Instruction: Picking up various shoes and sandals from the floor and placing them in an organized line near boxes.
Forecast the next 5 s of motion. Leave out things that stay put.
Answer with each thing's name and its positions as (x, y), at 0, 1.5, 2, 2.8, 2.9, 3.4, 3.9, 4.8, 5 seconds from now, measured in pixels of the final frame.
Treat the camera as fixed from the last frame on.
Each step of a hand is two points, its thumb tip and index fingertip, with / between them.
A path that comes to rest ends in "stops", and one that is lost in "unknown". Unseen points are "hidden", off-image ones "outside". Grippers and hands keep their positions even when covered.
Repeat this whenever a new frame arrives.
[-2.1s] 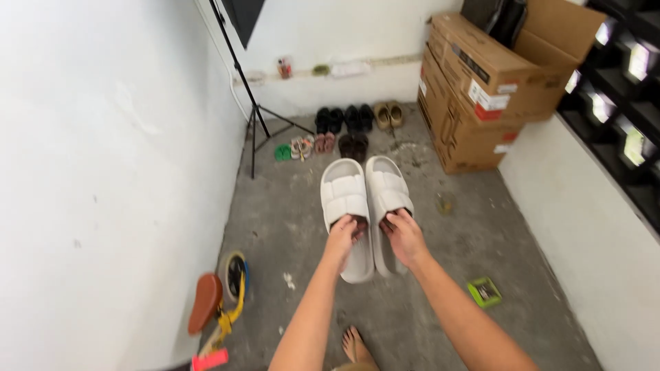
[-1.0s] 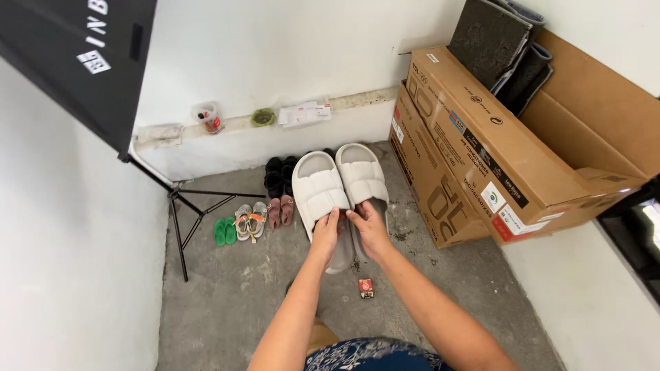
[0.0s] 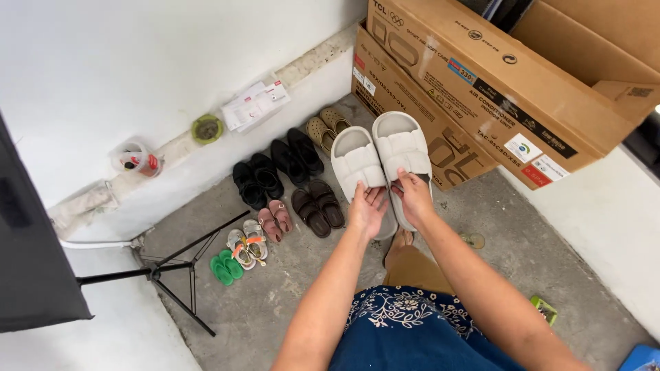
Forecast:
white slide sandal: (360, 175) (345, 185) (338, 182) (345, 170) (345, 170) (345, 170) (345, 170) hidden hidden
white slide sandal: (404, 162) (364, 174) (355, 171) (359, 175) (359, 175) (359, 175) (359, 175) hidden hidden
left hand: (359, 182)/(372, 179) (351, 190)/(356, 192) (344, 187)/(349, 189) (330, 157)/(338, 155) (326, 146)/(334, 143) (336, 70)/(352, 60) (529, 94)/(565, 94) outside outside
right hand: (401, 168)/(396, 176) (364, 180)/(363, 185) (356, 179)/(355, 183) (360, 147)/(356, 150) (363, 137)/(358, 139) (406, 61)/(390, 58) (640, 147)/(629, 123) outside outside

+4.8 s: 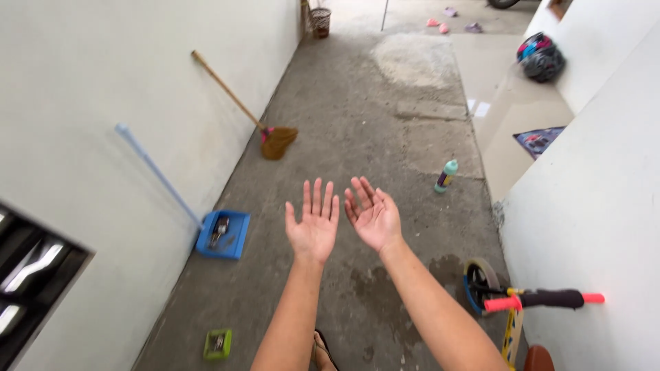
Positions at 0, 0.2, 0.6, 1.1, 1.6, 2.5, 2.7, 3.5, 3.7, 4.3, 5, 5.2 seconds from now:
left hand: (287, 202)/(308, 182) (288, 162)/(305, 147) (322, 93)/(328, 89) (366, 39)/(373, 37) (364, 11)/(371, 5) outside outside outside outside outside outside outside
right hand: (378, 190)/(362, 178) (370, 150)/(357, 141) (375, 103)/(374, 100) (403, 53)/(401, 52) (396, 17)/(394, 20) outside outside outside outside outside outside outside

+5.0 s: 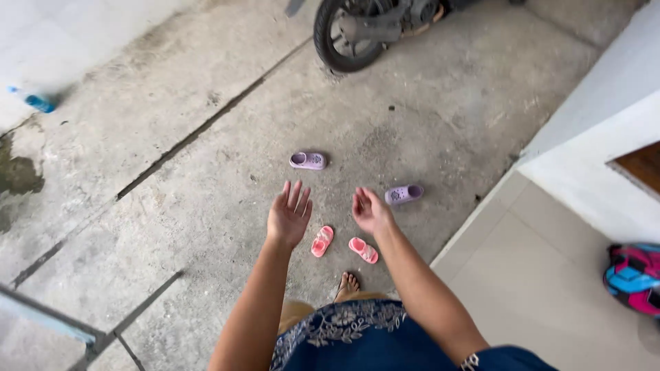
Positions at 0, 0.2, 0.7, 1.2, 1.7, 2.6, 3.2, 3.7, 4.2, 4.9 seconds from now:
pink child's sandal with white bow: (323, 240) (323, 240) (323, 240) (323, 240) (323, 240) (355, 244) (393, 237) (491, 259) outside outside
pink child's sandal with white bow: (363, 249) (363, 249) (363, 249) (363, 249) (363, 249) (351, 257) (389, 256) (478, 299) outside outside
left hand: (282, 195)/(289, 180) (300, 145)/(307, 137) (351, 131)/(362, 137) (367, 208)/(370, 215) (344, 231)/(346, 232) (336, 250)/(342, 245) (370, 243)/(375, 240) (447, 264)/(455, 262) outside outside
right hand: (365, 189)/(363, 189) (373, 155)/(372, 154) (377, 190)/(381, 190) (358, 244)/(360, 245) (336, 247)/(338, 247) (338, 261)/(342, 263) (376, 258)/(379, 268) (462, 289)/(465, 304) outside outside

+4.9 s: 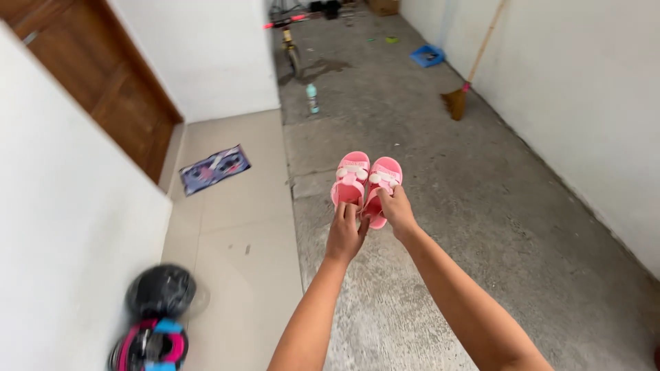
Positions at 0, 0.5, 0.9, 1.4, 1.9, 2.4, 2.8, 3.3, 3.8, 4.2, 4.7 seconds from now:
pink child's sandal with white bow: (351, 180) (382, 118) (342, 62) (334, 13) outside outside outside outside outside outside outside
pink child's sandal with white bow: (383, 188) (407, 125) (360, 78) (350, 25) outside outside outside outside outside outside outside
left hand: (368, 214)/(359, 210) (398, 148)/(393, 141) (349, 85)/(346, 82) (339, 33)/(336, 32) outside outside outside outside outside outside outside
right hand: (379, 188)/(383, 188) (406, 128)/(408, 130) (359, 79)/(361, 83) (342, 28)/(349, 29) (360, 7)/(362, 3) outside outside outside outside outside outside

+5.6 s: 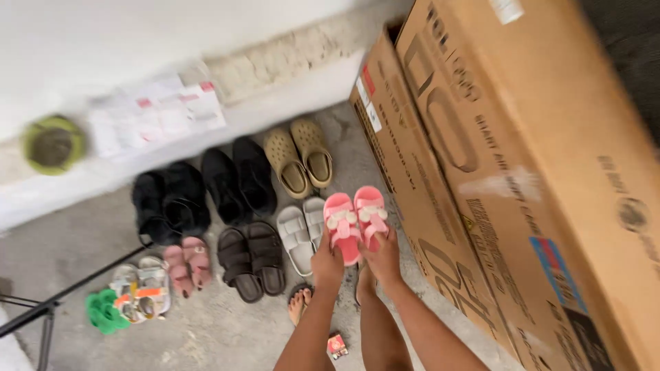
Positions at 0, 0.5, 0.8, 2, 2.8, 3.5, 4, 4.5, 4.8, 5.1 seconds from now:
pink child's sandal with white bow: (342, 227) (348, 172) (345, 168) (343, 177) (343, 177) hidden hidden hidden hidden hidden
pink child's sandal with white bow: (371, 216) (370, 163) (365, 161) (357, 171) (357, 171) hidden hidden hidden hidden hidden
left hand: (336, 247)/(325, 221) (348, 188)/(339, 172) (345, 183)/(335, 167) (296, 153)/(313, 133) unknown
right hand: (356, 244)/(367, 232) (360, 182)/(367, 174) (362, 180)/(364, 170) (381, 153)/(372, 136) outside outside outside outside outside outside

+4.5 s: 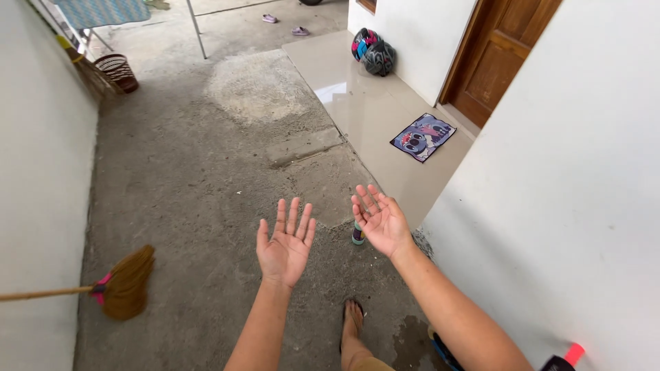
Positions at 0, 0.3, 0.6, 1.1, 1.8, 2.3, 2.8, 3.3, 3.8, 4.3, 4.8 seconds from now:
left hand: (264, 219)/(285, 199) (272, 142)/(286, 132) (240, 100)/(250, 90) (223, 7)/(231, 1) outside outside outside outside outside outside (282, 12)/(286, 16)
right hand: (377, 193)/(368, 186) (368, 118)/(362, 115) (309, 76)/(304, 77) (283, 6)/(280, 5) outside outside outside outside outside outside (297, 26)/(298, 29)

